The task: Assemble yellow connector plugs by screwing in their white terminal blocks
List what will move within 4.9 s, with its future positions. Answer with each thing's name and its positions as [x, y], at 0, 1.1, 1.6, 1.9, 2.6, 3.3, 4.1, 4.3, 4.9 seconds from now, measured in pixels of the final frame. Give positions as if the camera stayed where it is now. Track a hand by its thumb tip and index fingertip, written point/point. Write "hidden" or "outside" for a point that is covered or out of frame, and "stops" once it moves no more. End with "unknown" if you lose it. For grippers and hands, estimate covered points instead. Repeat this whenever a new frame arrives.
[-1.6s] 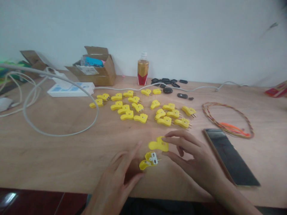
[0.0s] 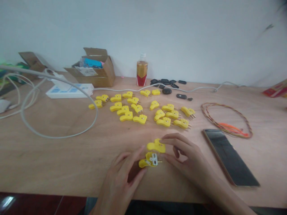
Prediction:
yellow plug cover: [157, 146] [157, 146] [157, 148] [157, 148] [158, 148] [153, 160] [155, 158] stops
yellow plug base with white terminal block: [149, 161] [154, 159] [154, 162] [156, 163] [157, 163] hidden hidden hidden hidden
screwdriver with dark red handle: [176, 153] [175, 153] [175, 155] [175, 155] [175, 154] hidden hidden hidden [174, 168]
left hand: [143, 163]/[143, 148] [143, 162]/[150, 166] [137, 163]/[153, 163] [139, 161]/[153, 162] [140, 160]/[153, 165] [149, 167]/[152, 158] [145, 165]/[152, 157] [147, 164]/[152, 158] [148, 165]/[153, 167]
right hand: [163, 152]/[159, 145] [163, 153]/[158, 147] [163, 154]/[157, 147] [163, 155]/[157, 147] [163, 154]/[157, 146] [162, 170]/[153, 161] [163, 169]/[156, 161] stops

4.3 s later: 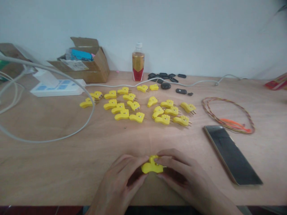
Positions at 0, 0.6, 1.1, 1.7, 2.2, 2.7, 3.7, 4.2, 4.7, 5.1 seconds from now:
yellow plug cover: [152, 166] [154, 166] [153, 169] [141, 208] [140, 172] [143, 169] [143, 169] [145, 164] [145, 166] [145, 168]
yellow plug base with white terminal block: hidden hidden hidden [147, 200] [145, 176] [146, 177] [146, 177] [145, 169] [145, 170] [144, 173]
screwdriver with dark red handle: hidden [174, 170] [170, 168] [180, 185] [164, 164] [186, 134] [194, 177] [176, 165] [155, 175] [155, 172]
left hand: [144, 168]/[150, 161] [145, 169]/[151, 172] [138, 169]/[146, 168] [141, 190]/[146, 187] [139, 168]/[142, 166] [124, 126]/[126, 130] [142, 161]/[145, 165] [144, 170]/[148, 152] [144, 167]/[149, 162] [144, 168]/[150, 162]
right hand: [163, 172]/[153, 166] [163, 170]/[154, 163] [163, 172]/[156, 164] [160, 184]/[146, 176] [152, 163]/[141, 162] [178, 136]/[175, 132] [201, 176]/[217, 177] [175, 165]/[181, 160] [161, 190]/[149, 170] [154, 183]/[148, 173]

